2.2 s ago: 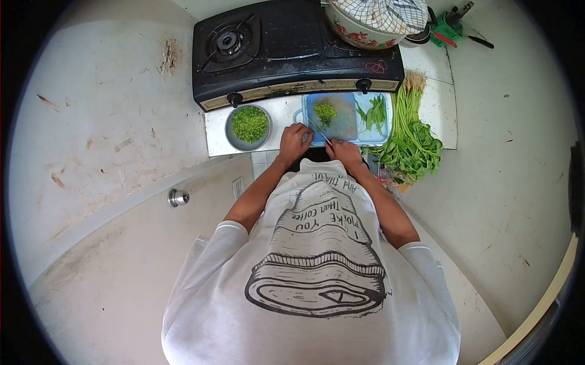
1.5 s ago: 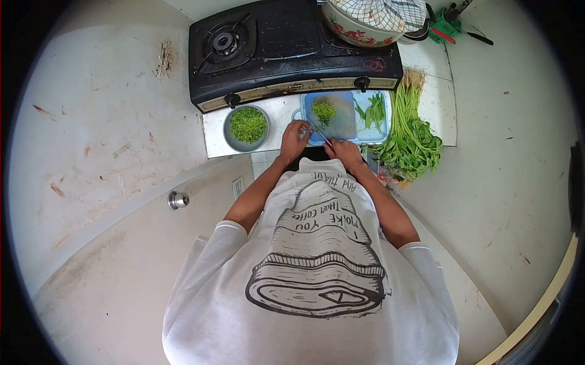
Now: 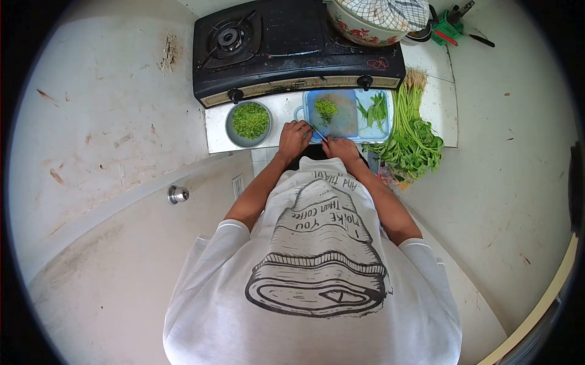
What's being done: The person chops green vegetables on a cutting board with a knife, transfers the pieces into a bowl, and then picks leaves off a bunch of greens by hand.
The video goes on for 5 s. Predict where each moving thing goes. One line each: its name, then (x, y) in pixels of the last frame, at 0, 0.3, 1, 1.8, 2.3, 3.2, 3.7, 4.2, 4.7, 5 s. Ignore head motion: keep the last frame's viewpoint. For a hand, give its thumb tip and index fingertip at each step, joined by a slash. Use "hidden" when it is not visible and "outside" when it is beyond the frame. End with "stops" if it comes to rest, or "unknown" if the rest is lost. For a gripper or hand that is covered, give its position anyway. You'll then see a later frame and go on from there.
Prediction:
kitchen knife with red handle: (321, 135) (322, 134) (321, 134) (319, 136) (322, 134) (336, 125) (337, 124) (343, 125) (338, 124) (345, 119)
left hand: (310, 133)/(310, 130) (309, 134)/(310, 131) (309, 134)/(310, 131) (306, 139)/(311, 131) (306, 138)/(310, 131) (321, 125)/(327, 107) (321, 132)/(331, 114) (324, 129)/(335, 112) (312, 123)/(316, 102) (318, 131)/(324, 108)
right hand: (323, 144)/(332, 144) (324, 143)/(333, 143) (322, 142)/(332, 143) (321, 143)/(330, 144) (324, 140)/(332, 141) (343, 136)/(349, 131) (346, 136)/(352, 132) (350, 139)/(355, 135) (347, 139)/(352, 133) (351, 134)/(350, 137)

